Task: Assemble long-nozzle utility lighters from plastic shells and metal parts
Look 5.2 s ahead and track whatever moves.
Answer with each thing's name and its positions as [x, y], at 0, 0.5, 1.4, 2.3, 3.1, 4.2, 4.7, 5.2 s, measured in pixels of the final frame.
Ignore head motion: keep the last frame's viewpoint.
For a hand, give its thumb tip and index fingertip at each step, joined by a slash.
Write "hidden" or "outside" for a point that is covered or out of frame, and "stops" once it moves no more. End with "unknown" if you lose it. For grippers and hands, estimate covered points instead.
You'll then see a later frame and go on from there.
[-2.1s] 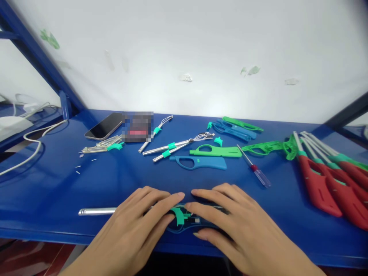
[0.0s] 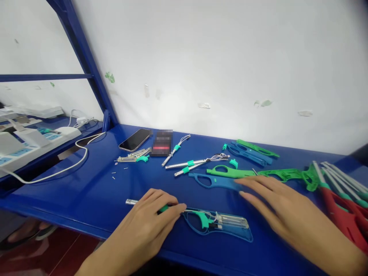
blue plastic shell half: [217, 182] [217, 191] [218, 190] [213, 185] [213, 214] [212, 217] [212, 221] [213, 222]
left hand: [174, 213]/[188, 209] [172, 212]/[186, 201] [172, 213]/[187, 198] [173, 212]/[186, 194] [170, 207]/[185, 192] [173, 207]/[183, 206] [177, 211]/[185, 212] [178, 213]/[187, 215]
right hand: [249, 198]/[235, 185] [233, 193]/[230, 188] [234, 197]/[231, 190] [228, 196]/[220, 187] [248, 237]/[227, 214] [240, 231]/[220, 219] [240, 241]/[221, 225] [238, 234]/[225, 215]

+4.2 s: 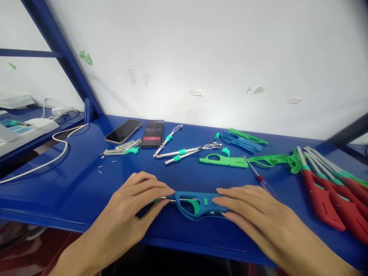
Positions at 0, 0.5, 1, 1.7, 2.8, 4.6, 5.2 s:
blue lighter body with metal nozzle: [179, 205] [180, 205] [181, 205] [182, 202] [182, 208] [197, 192] [207, 171]
blue plastic shell half: [204, 204] [204, 208] [206, 208] [210, 209] [204, 215] [216, 203] [225, 189]
left hand: [165, 197]/[175, 195] [169, 201]/[177, 201] [170, 203]/[179, 204] [170, 201]/[186, 190] [168, 208]/[176, 184] [155, 210]/[181, 207] [201, 203]/[211, 183]
right hand: [231, 214]/[212, 204] [231, 223]/[213, 210] [229, 216]/[217, 200] [232, 220]/[222, 207] [238, 223]/[217, 212] [228, 208]/[219, 192] [227, 190]/[221, 171]

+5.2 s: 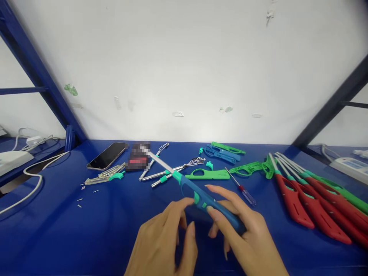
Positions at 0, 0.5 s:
blue plastic shell half: [208, 206] [200, 217]
left hand: [185, 226]/[194, 202] [220, 220]/[214, 197]
right hand: [209, 207]/[204, 188] [206, 247]/[221, 193]

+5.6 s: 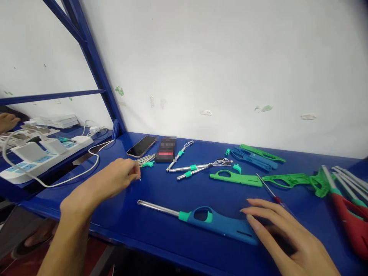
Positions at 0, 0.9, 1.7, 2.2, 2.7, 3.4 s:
screwdriver with red and purple handle: [276, 198] [276, 202] [310, 226] [314, 217] [309, 231] [313, 236]
green plastic shell half: [237, 178] [237, 178] [232, 193] [232, 186] stops
small silver screw: [140, 179] [182, 184] hidden hidden [237, 212] [239, 219]
left hand: [136, 176]/[135, 180] [179, 184]/[174, 189] [212, 205]/[209, 215] [222, 205]/[223, 218] [239, 209]/[232, 217] [242, 215]/[240, 223]
right hand: [252, 219]/[245, 212] [278, 210]/[268, 199] [316, 218]/[316, 220] [316, 215]/[325, 209] [324, 237]/[321, 240] [332, 248]/[324, 247]

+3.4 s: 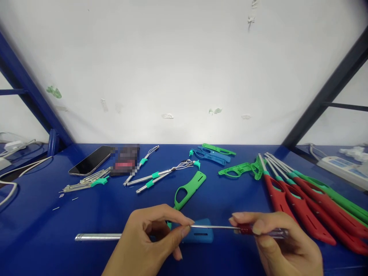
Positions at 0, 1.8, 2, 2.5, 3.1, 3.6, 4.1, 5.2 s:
blue lighter body with metal nozzle: [164, 233] [164, 233] [164, 233] [164, 233] [164, 233] [157, 231] stops
screwdriver with red and purple handle: [240, 228] [254, 232] [253, 234] [250, 226] [252, 231] [245, 214] [237, 213] [236, 209]
small silver screw: [191, 226] [201, 232] [202, 233] [203, 235] [207, 237] hidden hidden hidden
left hand: [193, 222]/[193, 230] [194, 232]/[202, 230] [195, 234]/[204, 234] [197, 236]/[205, 237] [198, 234]/[211, 234] [210, 226]/[223, 211] [209, 223]/[221, 217] [208, 222]/[221, 221]
right hand: [256, 233]/[252, 233] [272, 230]/[279, 239] [274, 231]/[281, 240] [264, 217]/[271, 225] [267, 228]/[271, 230] [240, 213]/[247, 198] [230, 218]/[236, 206] [227, 215]/[231, 199]

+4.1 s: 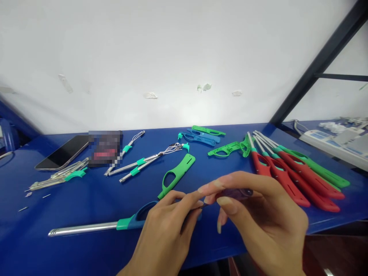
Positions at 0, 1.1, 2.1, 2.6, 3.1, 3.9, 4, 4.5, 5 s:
screwdriver with red and purple handle: [221, 197] [220, 192] [215, 192] [216, 190] [215, 193] [212, 192] [213, 193] [210, 196] [211, 198]
left hand: [196, 204]/[208, 198] [194, 203]/[208, 201] [191, 203]/[204, 211] [192, 204]/[204, 212] [194, 203]/[205, 207] [194, 202]/[206, 207] [193, 201]/[205, 207] [190, 211]/[207, 196] [194, 212]/[201, 206]
right hand: [216, 199]/[220, 188] [213, 197]/[216, 180] [208, 198]/[212, 184] [209, 191]/[215, 176] [208, 194]/[213, 170] [205, 195]/[210, 174] [207, 197]/[215, 172] [204, 197]/[209, 178] [207, 197]/[221, 179]

